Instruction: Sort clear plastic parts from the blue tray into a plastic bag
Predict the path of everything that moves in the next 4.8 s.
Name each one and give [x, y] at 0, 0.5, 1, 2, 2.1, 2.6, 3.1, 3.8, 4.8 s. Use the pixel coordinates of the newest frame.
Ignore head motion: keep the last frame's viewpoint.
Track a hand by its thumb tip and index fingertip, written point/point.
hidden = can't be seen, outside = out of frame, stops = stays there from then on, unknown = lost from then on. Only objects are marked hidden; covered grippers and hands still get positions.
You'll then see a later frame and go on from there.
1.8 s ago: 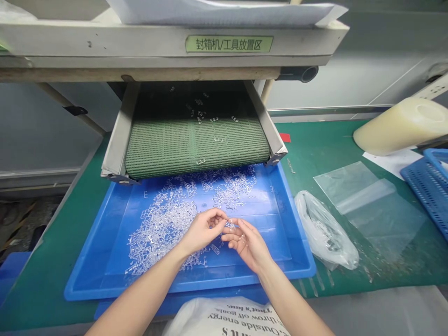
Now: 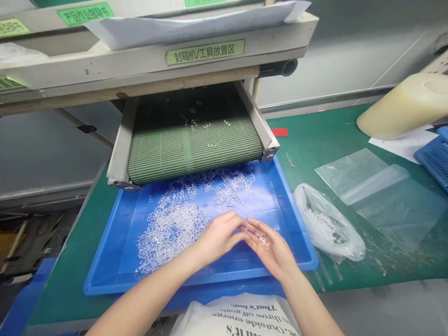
handful of clear plastic parts: [263, 240] [276, 239] [270, 235] [274, 231] [274, 231] [281, 232] [280, 231] [277, 233] [262, 233]
left hand: [247, 234]/[248, 230] [232, 221]/[234, 223] [267, 224]/[272, 224] [236, 225]/[237, 225] [235, 222]/[237, 223] [263, 218]/[261, 218] [249, 239]/[255, 237] [229, 233]/[229, 235] [256, 222]/[251, 224]
right hand: [258, 224]/[251, 221] [273, 223]/[268, 220] [268, 217]/[266, 217] [271, 218]/[270, 215] [272, 218]/[270, 214] [279, 216]/[279, 217] [277, 218]/[276, 214] [273, 217]/[272, 217] [261, 221]/[252, 221]

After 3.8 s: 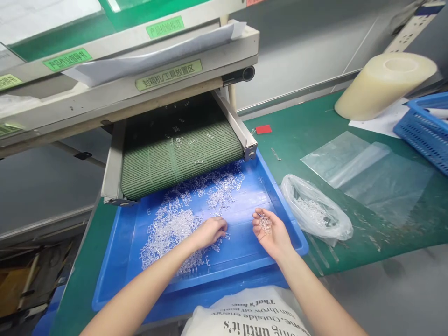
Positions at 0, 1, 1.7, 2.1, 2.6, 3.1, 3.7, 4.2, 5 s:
handful of clear plastic parts: [265, 225] [249, 226] [248, 224] [249, 226] [256, 225] [266, 226] [266, 224] [263, 224] [259, 223]
left hand: [224, 233]/[224, 234] [243, 217]/[240, 220] [242, 218]/[238, 221] [239, 213]/[236, 219] [225, 237]/[226, 235] [223, 236]/[224, 239] [237, 222]/[239, 224] [241, 215]/[239, 211] [233, 222]/[233, 225]
right hand: [260, 210]/[259, 210] [247, 215]/[240, 217] [246, 219]/[244, 219] [246, 218]/[245, 219] [242, 222]/[240, 221] [262, 211]/[263, 219] [259, 210]/[260, 211] [260, 209]/[260, 211] [254, 211]/[251, 209]

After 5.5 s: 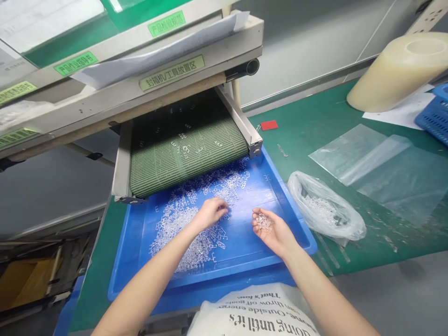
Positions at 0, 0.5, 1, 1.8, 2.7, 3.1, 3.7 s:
translucent plastic bag of parts: [326, 209] [326, 209] [326, 209] [326, 209] [350, 206] [428, 210] [388, 206]
handful of clear plastic parts: [263, 222] [266, 222] [251, 227] [304, 218] hidden hidden hidden
left hand: [228, 212]/[229, 210] [221, 217]/[224, 215] [229, 219]/[230, 219] [278, 201]/[277, 204] [324, 169]/[328, 172] [415, 164]/[382, 166] [365, 159]/[361, 165]
right hand: [259, 210]/[255, 210] [261, 209]/[258, 209] [239, 221]/[239, 226] [286, 209]/[281, 213] [387, 212]/[399, 218] outside outside/[434, 220]

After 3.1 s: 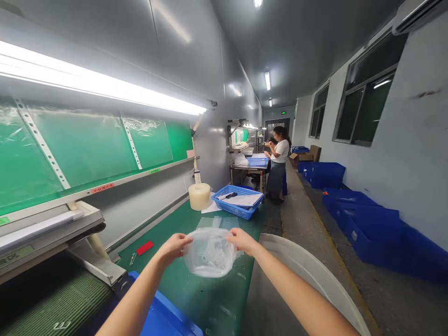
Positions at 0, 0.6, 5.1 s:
left hand: [195, 238]/[191, 244] [188, 243]/[189, 247] unknown
right hand: [228, 240]/[229, 240] [225, 248]/[223, 253] unknown

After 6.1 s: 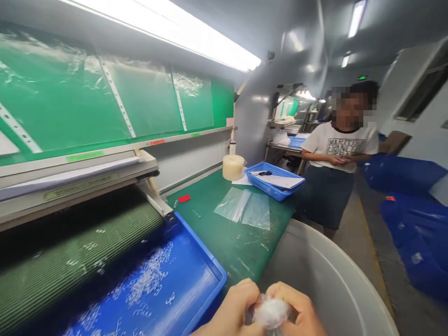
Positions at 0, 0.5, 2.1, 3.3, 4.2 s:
translucent plastic bag of parts: [271, 315] [260, 294] [232, 209] [205, 214] [205, 214]
large pile of clear plastic parts: [98, 327] [98, 327] [98, 327] outside outside
left hand: [269, 320]/[252, 316] [254, 281]/[250, 278] [184, 249]/[181, 240] [89, 307]/[95, 293] outside
right hand: [269, 311]/[275, 318] [254, 280]/[256, 271] [219, 211]/[228, 201] [118, 289]/[113, 287] outside

